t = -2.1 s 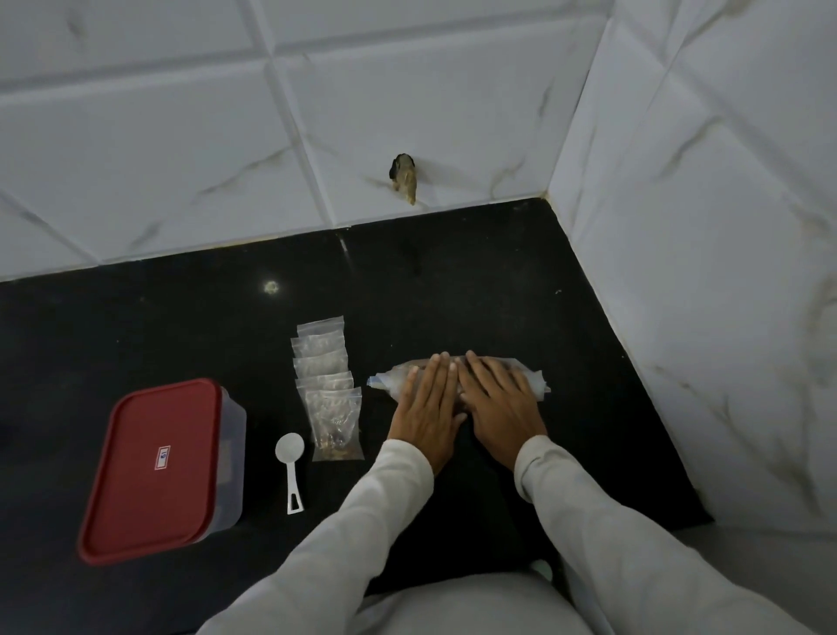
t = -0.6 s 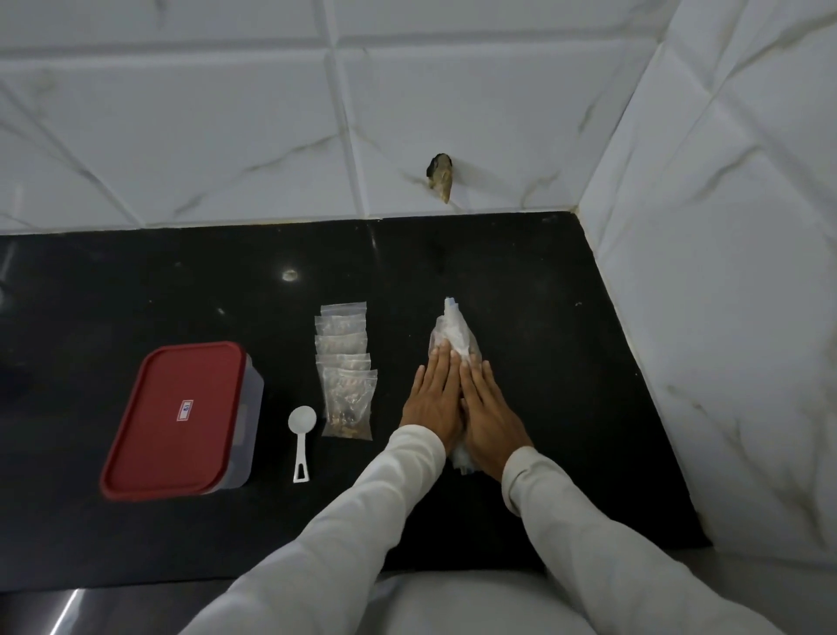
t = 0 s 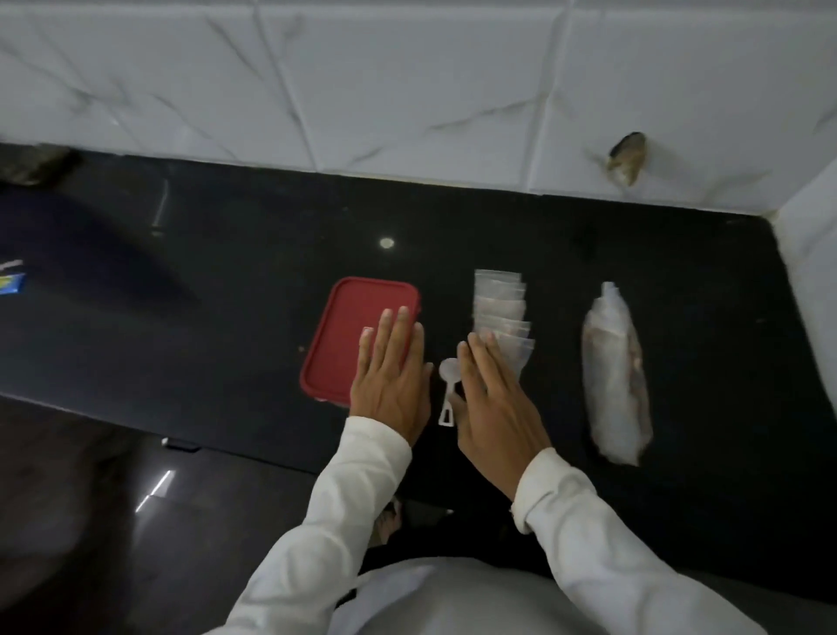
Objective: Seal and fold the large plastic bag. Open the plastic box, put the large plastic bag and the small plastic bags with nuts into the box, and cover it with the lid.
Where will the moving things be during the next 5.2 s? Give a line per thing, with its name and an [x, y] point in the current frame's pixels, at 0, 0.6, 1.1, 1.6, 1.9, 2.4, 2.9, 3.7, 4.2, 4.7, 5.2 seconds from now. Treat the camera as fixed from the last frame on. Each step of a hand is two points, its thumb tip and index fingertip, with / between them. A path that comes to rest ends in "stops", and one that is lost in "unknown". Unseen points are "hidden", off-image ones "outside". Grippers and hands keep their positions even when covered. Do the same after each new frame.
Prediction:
large folded plastic bag: [616, 374] [616, 374] [616, 374] [616, 374] [616, 374] [616, 374] [616, 374] [616, 374] [616, 374] [616, 374] [603, 345]
red box lid: [358, 339] [365, 337] [364, 337] [351, 329] [354, 328] [338, 280] [378, 227] [258, 339] [281, 346] stops
left hand: [419, 362]/[411, 329] [305, 384]/[316, 355] [310, 371]/[328, 352] [315, 374]/[331, 355] [325, 362]/[316, 325] [327, 369]/[321, 318] [306, 327]/[299, 299] [227, 331]/[232, 318] [238, 342]/[249, 330] [247, 285]/[254, 268] [562, 340]/[571, 324]
right hand: [456, 395]/[466, 345] [313, 391]/[336, 358] [313, 383]/[332, 357] [313, 365]/[326, 351] [313, 368]/[328, 354] [317, 298]/[337, 287] [398, 169]/[395, 197] [263, 352]/[271, 336] [276, 359]/[325, 336] [243, 319]/[288, 281] [591, 339]/[613, 323]

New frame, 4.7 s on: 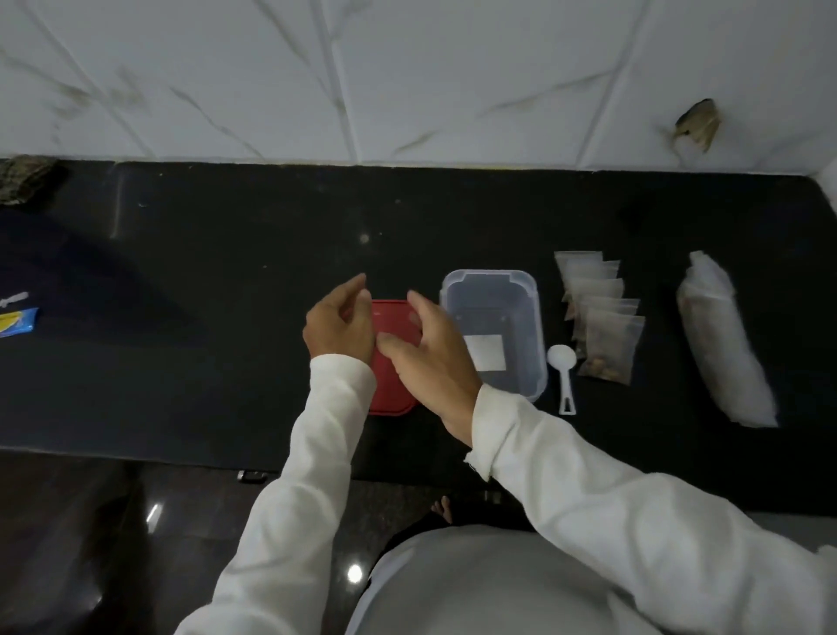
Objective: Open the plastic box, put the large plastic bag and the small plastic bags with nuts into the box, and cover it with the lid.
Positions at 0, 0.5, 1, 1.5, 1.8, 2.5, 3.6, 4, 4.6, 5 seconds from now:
large folded plastic bag: [722, 340] [745, 318] [738, 339] [749, 350] [772, 351] [549, 327] [484, 335] [485, 337] [480, 326] [485, 321]
left hand: [362, 292]/[362, 272] [716, 311]/[716, 294] [722, 355]/[682, 332] [723, 355]/[704, 348] [748, 321]/[705, 327] [538, 290]/[512, 292] [470, 332]/[477, 333] [476, 346]/[470, 332] [477, 346]/[462, 346] [507, 353]/[480, 304]
right hand: [382, 329]/[411, 282] [730, 308]/[741, 290] [727, 351]/[752, 340] [754, 362]/[743, 356] [779, 354]/[768, 348] [590, 336]/[575, 300] [493, 378]/[492, 371] [487, 337]/[487, 317] [460, 317]/[486, 323] [507, 350]/[482, 303]

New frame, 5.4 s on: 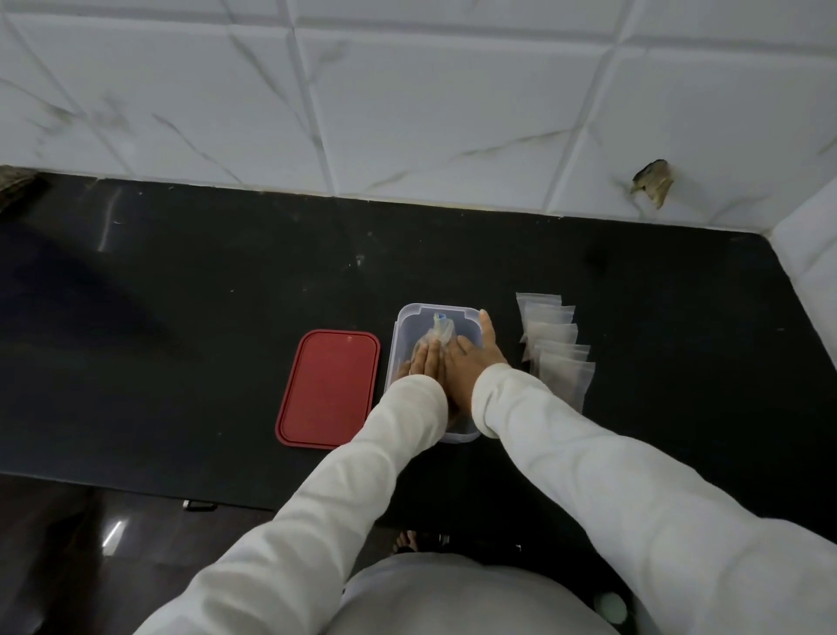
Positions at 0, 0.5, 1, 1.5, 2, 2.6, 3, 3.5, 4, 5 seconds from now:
large folded plastic bag: [439, 354] [447, 390] stops
pair of small nut bags: [565, 376] [565, 376] [570, 388] [563, 383] [584, 377] [484, 341] [437, 351] [445, 355] [434, 349] [428, 362]
left hand: [472, 405]/[443, 339] [550, 362]/[539, 325] [565, 378]/[548, 343] [550, 373]/[536, 337] [575, 363]/[564, 355] [471, 314]/[470, 319] [417, 352]/[405, 334] [422, 359]/[419, 308] [444, 405]/[438, 345] [544, 338]/[528, 307]
right hand: [438, 409]/[424, 347] [573, 375]/[576, 337] [591, 388]/[604, 362] [580, 377]/[579, 366] [610, 361]/[599, 364] [505, 329]/[502, 332] [453, 332]/[459, 343] [448, 358]/[460, 318] [442, 394]/[437, 354] [564, 343]/[582, 315]

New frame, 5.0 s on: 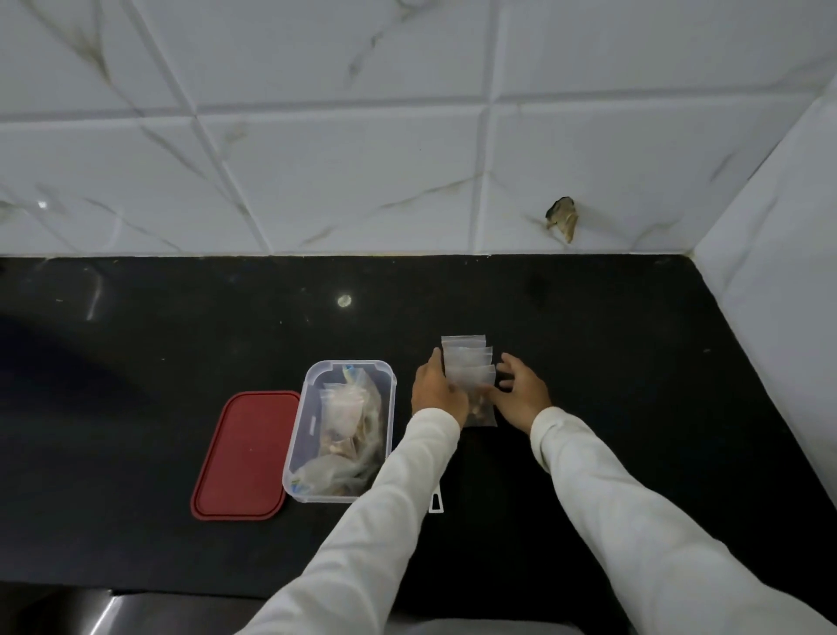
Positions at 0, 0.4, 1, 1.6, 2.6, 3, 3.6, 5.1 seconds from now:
pair of small nut bags: [471, 388] [472, 392] [487, 386] [378, 386] [342, 403] [351, 405] hidden [349, 420]
left hand: [454, 385]/[441, 353] [447, 388]/[438, 359] [475, 372]/[465, 365] [356, 358]/[355, 369] [336, 429]/[347, 397] [347, 459]/[357, 400] [395, 401]/[393, 345] [447, 344]/[443, 336]
right hand: [481, 386]/[502, 354] [484, 380]/[486, 369] [499, 364]/[498, 366] [388, 373]/[390, 378] [335, 446]/[336, 406] [351, 459]/[350, 404] [413, 401]/[412, 363] [470, 343]/[477, 325]

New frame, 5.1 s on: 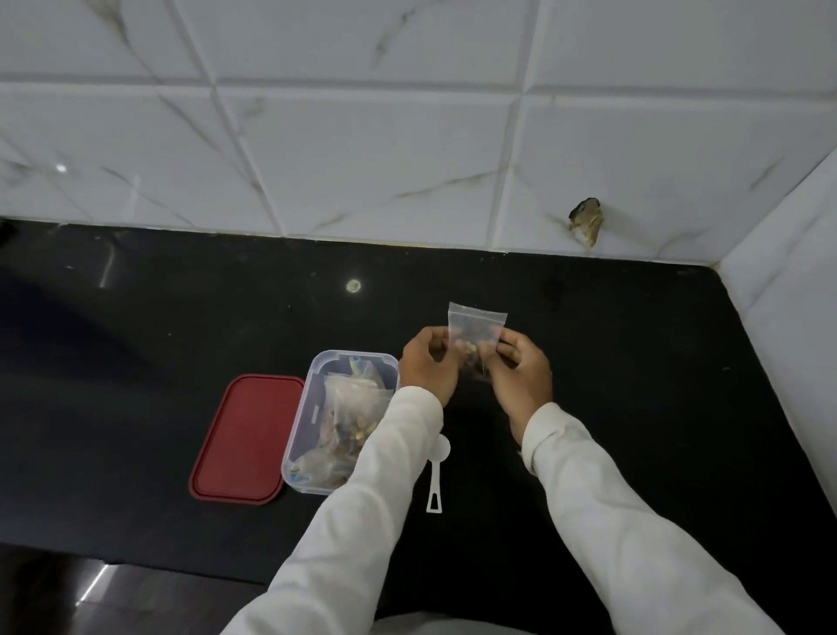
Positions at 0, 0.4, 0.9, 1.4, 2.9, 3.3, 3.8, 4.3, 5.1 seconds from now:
red box lid: [247, 437] [247, 437] [247, 437] [247, 437] [249, 432] [220, 424] [271, 390] [355, 415] [356, 417]
small nut bag: [475, 342] [392, 365] [349, 412] [358, 412] [357, 436] [357, 436] hidden hidden hidden
left hand: [459, 342]/[455, 334] [374, 362]/[363, 353] [334, 418]/[318, 371] [348, 460]/[359, 410] [201, 467]/[196, 443] [179, 445]/[156, 434] [251, 434]/[250, 408] [292, 414]/[294, 389] [294, 429]/[308, 400]
right hand: [483, 343]/[491, 326] [403, 370]/[412, 352] [358, 420]/[371, 368] [345, 459]/[355, 438] [231, 510]/[237, 455] [193, 439]/[221, 408] [317, 390]/[298, 374] [387, 409]/[399, 396] [387, 411]/[411, 394]

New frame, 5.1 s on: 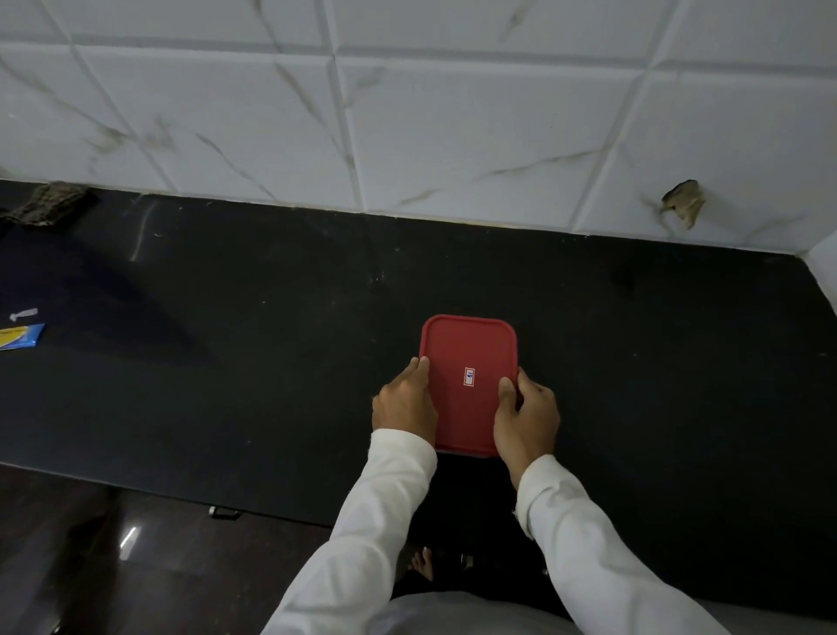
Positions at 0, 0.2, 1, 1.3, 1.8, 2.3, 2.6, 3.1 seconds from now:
left hand: [413, 392]/[426, 365] [446, 357]/[438, 316] [461, 347]/[441, 308] [457, 362]/[435, 325] [450, 375]/[432, 337] [456, 355]/[437, 312] [483, 357]/[459, 316] [568, 451]/[542, 410]
right hand: [509, 377]/[523, 364] [491, 365]/[516, 319] [472, 351]/[498, 316] [471, 363]/[501, 327] [465, 380]/[491, 344] [470, 371]/[502, 336] [506, 385]/[523, 352] [557, 449]/[555, 445]

